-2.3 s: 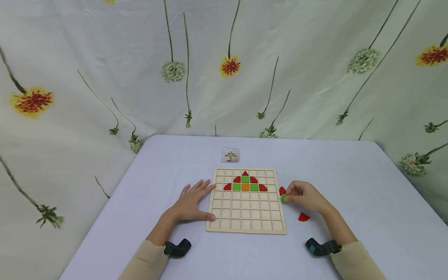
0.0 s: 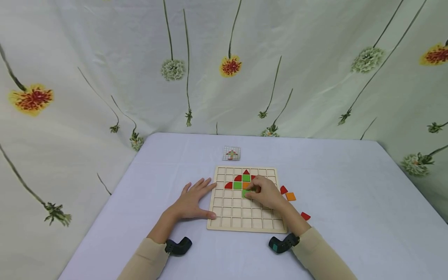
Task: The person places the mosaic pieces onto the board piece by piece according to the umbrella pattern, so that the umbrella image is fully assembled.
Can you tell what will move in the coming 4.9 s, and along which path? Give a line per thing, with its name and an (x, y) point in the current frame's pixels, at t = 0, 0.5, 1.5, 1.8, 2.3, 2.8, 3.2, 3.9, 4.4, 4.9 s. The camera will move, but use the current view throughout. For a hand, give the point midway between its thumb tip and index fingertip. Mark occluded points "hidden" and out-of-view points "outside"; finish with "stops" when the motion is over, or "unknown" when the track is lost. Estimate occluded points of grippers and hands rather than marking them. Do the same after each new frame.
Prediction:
orange square tile: (290, 197) (290, 197) (290, 197) (290, 197) (292, 198) (285, 198) (275, 197) (257, 200) (247, 202) (247, 203)
right hand: (237, 192) (246, 188) (275, 187) (281, 190) (282, 196) (276, 192) (266, 192) (247, 195) (238, 197) (237, 201)

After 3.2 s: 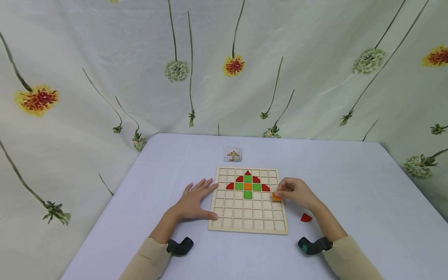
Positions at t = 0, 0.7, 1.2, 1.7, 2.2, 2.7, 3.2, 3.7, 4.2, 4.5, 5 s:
orange square tile: (277, 198) (258, 201) (248, 202) stops
red quarter-circle tile: (306, 218) (306, 218) (306, 218) (306, 218) (306, 218) (306, 218) (306, 218) (306, 218) (305, 217) (304, 215) (289, 208)
right hand: (267, 193) (248, 195) (239, 197) (238, 201) (247, 198) (265, 194) (282, 198) (292, 209) (294, 216) (293, 214) (277, 208)

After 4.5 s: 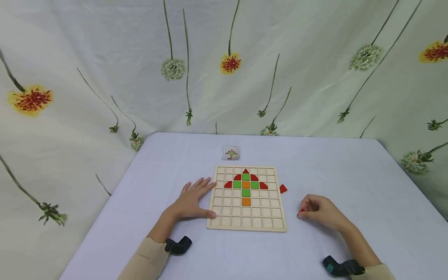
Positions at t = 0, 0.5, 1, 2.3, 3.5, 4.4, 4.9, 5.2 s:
red quarter-circle tile: (302, 212) (287, 206) (264, 205) (246, 209) stops
right hand: (291, 212) (275, 206) (254, 203) (235, 206) (235, 208) (248, 201) (273, 186) (273, 186)

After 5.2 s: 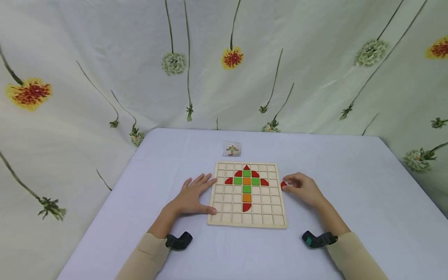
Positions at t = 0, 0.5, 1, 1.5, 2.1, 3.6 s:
red quarter-circle tile: (283, 184) (285, 186) (290, 185) (284, 183) (259, 187) (237, 207)
right hand: (274, 183) (275, 186) (277, 186) (270, 184) (244, 190) (224, 205)

